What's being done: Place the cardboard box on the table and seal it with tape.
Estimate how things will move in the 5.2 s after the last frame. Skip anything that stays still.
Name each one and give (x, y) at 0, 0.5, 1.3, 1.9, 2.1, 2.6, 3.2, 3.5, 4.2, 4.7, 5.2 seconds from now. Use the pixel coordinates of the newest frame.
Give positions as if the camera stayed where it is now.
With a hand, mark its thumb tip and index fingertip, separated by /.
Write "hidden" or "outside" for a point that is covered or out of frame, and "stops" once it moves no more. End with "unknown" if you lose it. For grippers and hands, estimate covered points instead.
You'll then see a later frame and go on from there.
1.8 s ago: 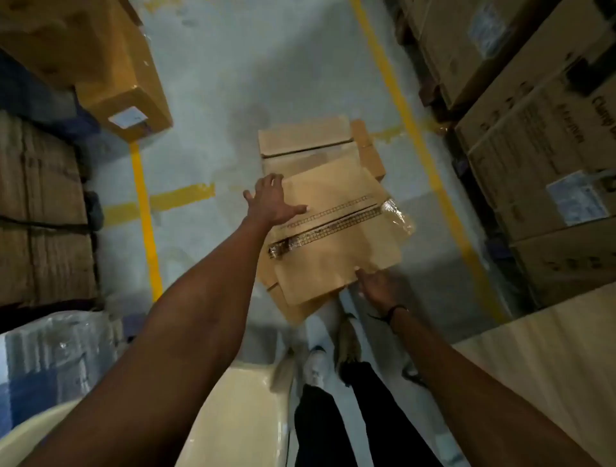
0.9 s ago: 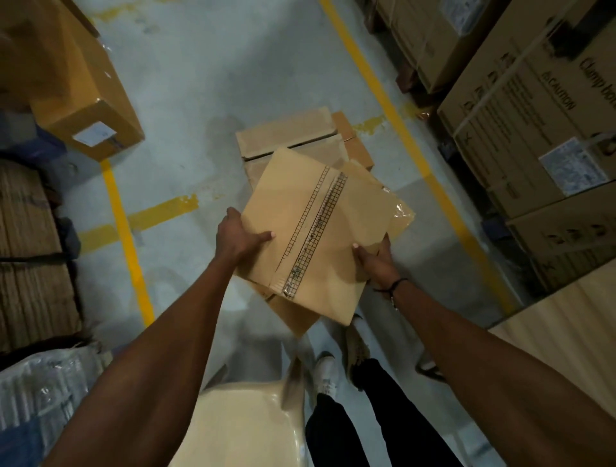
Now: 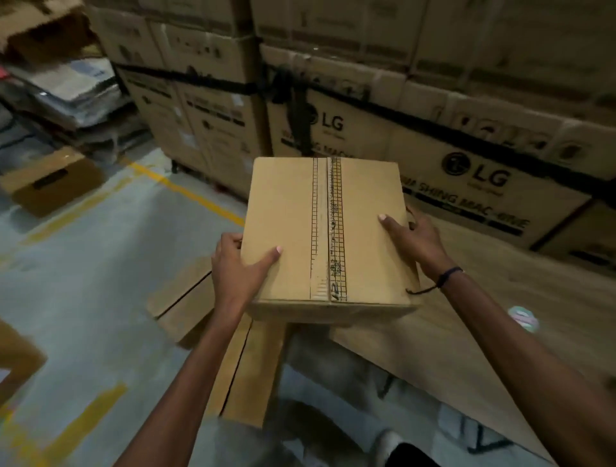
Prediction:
square cardboard box with checkered seam: (328, 236) (572, 309) (604, 323) (565, 303) (571, 304) stops
yellow and black tape dispenser: hidden outside outside outside outside outside outside outside outside (585, 235) (567, 250)
left hand: (280, 248)/(247, 241) (509, 281)/(479, 259) (571, 331)/(541, 299) (530, 273)/(524, 250) (530, 273)/(521, 253) outside outside outside outside (541, 250)/(553, 246) (492, 246)/(495, 244)
right hand: (383, 214)/(401, 202) outside outside (606, 315)/outside (611, 316)/outside outside outside outside outside outside outside/(608, 283)

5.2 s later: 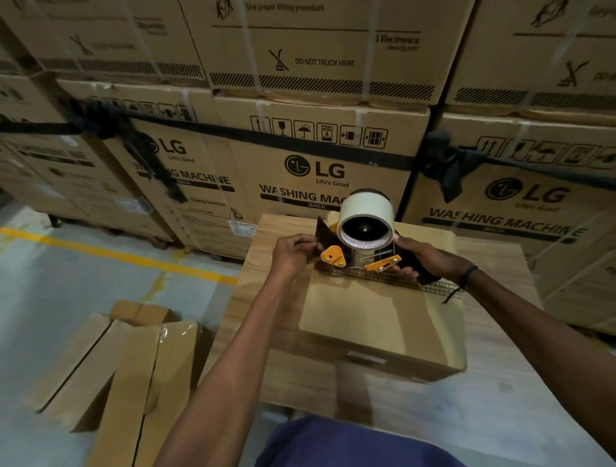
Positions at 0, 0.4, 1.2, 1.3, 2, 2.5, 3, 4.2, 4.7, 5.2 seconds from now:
yellow and black tape dispenser: (364, 241) (370, 251) (396, 256) (397, 256) (397, 255) (396, 256) (396, 262) (499, 276) (489, 276) (516, 283)
left hand: (309, 252)/(312, 249) (325, 258)/(320, 245) (308, 261)/(299, 255) (311, 264)/(301, 259) (294, 259)/(299, 252) (339, 244)/(322, 259) (344, 251)/(318, 255) (416, 281)/(390, 261) stops
right hand: (389, 235)/(392, 267) (393, 242)/(401, 275) (422, 247)/(433, 277) (421, 248)/(433, 279) (421, 249)/(432, 278) (418, 247)/(432, 277) (420, 250)/(437, 282) (542, 283)/(552, 300) (533, 276)/(552, 293) (540, 292)/(559, 311)

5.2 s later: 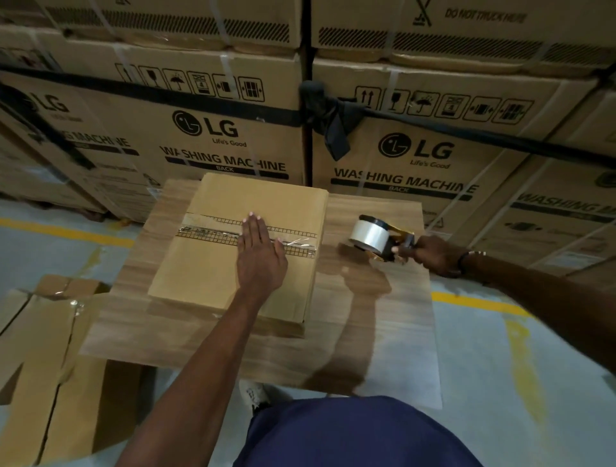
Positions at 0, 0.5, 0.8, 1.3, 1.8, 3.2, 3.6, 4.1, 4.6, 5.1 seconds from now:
square cardboard box with checkered seam: (244, 248) (244, 248) (244, 248) (244, 248) (246, 244) (261, 234) stops
yellow and black tape dispenser: (380, 239) (375, 267) (376, 270) (376, 270) (376, 270) (376, 270) (375, 268) (376, 269) (379, 247) (348, 166)
left hand: (276, 240)/(257, 221) (276, 240)/(258, 220) (278, 240)/(258, 220) (282, 251)/(263, 222) (214, 255)/(188, 230) (240, 242)/(242, 214) (294, 248)/(303, 231) (339, 257)/(346, 248) (339, 245)/(342, 249) (301, 201)/(320, 224)
right hand: (394, 246)/(412, 264) (384, 303)/(397, 303) (354, 257)/(360, 246) (300, 247)/(311, 241) (300, 247)/(318, 237) (304, 245)/(338, 236) (384, 283)/(402, 285) (376, 296)/(393, 297) (389, 260)/(393, 282) (365, 178)/(355, 214)

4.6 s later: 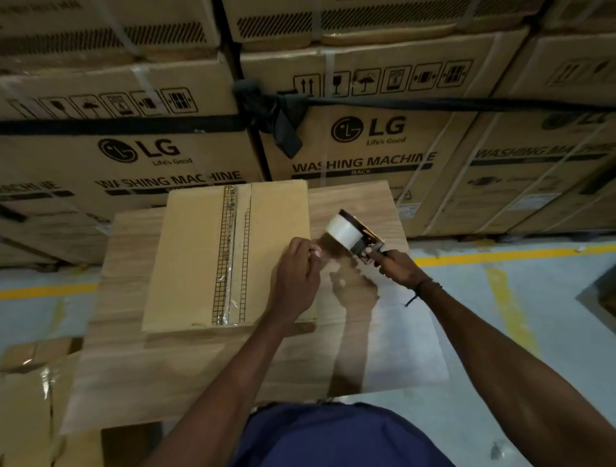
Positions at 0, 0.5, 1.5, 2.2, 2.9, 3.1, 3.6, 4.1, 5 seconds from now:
yellow and black tape dispenser: (355, 237) (303, 167) (221, 244) (235, 290) (234, 295) (228, 296) (222, 296) (305, 285) (334, 289)
left hand: (314, 252)/(318, 254) (263, 215)/(289, 235) (124, 278)/(125, 286) (126, 320)/(133, 323) (125, 335)/(138, 323) (148, 319)/(150, 331) (177, 323)/(136, 312) (177, 316)/(135, 314) (181, 318)/(137, 314)
right hand: (367, 250)/(376, 270) (324, 179)/(322, 219) (216, 249)/(244, 276) (230, 296)/(264, 319) (231, 300)/(264, 323) (227, 302)/(263, 324) (238, 299)/(272, 320) (331, 286)/(358, 307) (361, 285)/(396, 296)

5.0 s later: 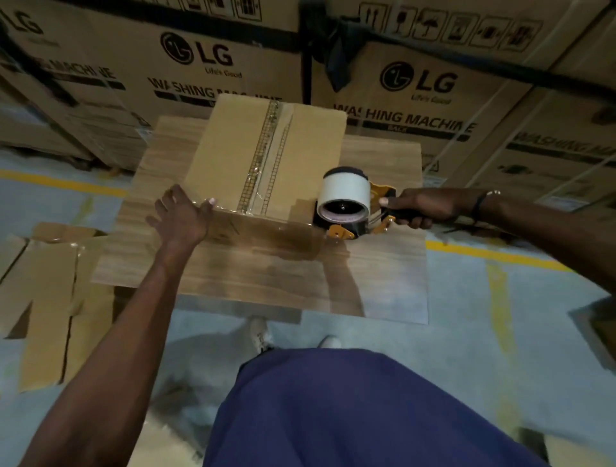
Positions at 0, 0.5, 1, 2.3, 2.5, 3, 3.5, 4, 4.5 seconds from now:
square cardboard box with checkered seam: (266, 170) (266, 170) (266, 170) (266, 170) (266, 170) (260, 160) (248, 167) (254, 176) (257, 175)
yellow and black tape dispenser: (349, 206) (371, 212) (371, 220) (369, 226) stops
left hand: (211, 201)/(175, 189) (308, 211)/(301, 184) (307, 210)/(301, 183) (261, 221)/(267, 185) (246, 216)/(254, 182) (192, 173)/(200, 163) (161, 160)/(159, 158) (212, 194)/(189, 198) (191, 143)/(198, 149)
right hand: (376, 198)/(404, 220) (389, 206)/(424, 225) (377, 240)/(395, 249) (309, 200)/(305, 187) (310, 198)/(303, 187) (310, 195)/(309, 182) (271, 211)/(288, 204) (296, 128)/(327, 131) (295, 185)/(334, 195)

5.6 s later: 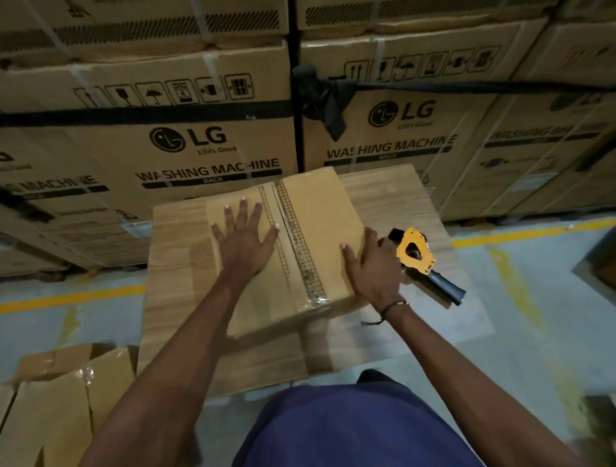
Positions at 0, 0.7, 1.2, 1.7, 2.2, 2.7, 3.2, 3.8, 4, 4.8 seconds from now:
yellow and black tape dispenser: (416, 255) (408, 255) (409, 202) (369, 182) (272, 224) (254, 259) (306, 260) (311, 276) (311, 276) (309, 284)
left hand: (277, 227)/(257, 205) (345, 253)/(346, 237) (356, 249)/(363, 237) (317, 213)/(346, 223) (252, 271)/(256, 263) (217, 289)/(207, 265) (202, 306)/(184, 311) (218, 308)/(204, 316) (222, 316)/(204, 315) (255, 285)/(230, 262)
right hand: (345, 245)/(367, 235) (422, 287)/(434, 283) (424, 223)/(424, 240) (404, 196)/(391, 228) (302, 231)/(314, 264) (282, 261)/(302, 287) (333, 253)/(351, 276) (338, 270)/(357, 290) (337, 268)/(360, 292) (332, 277)/(367, 291)

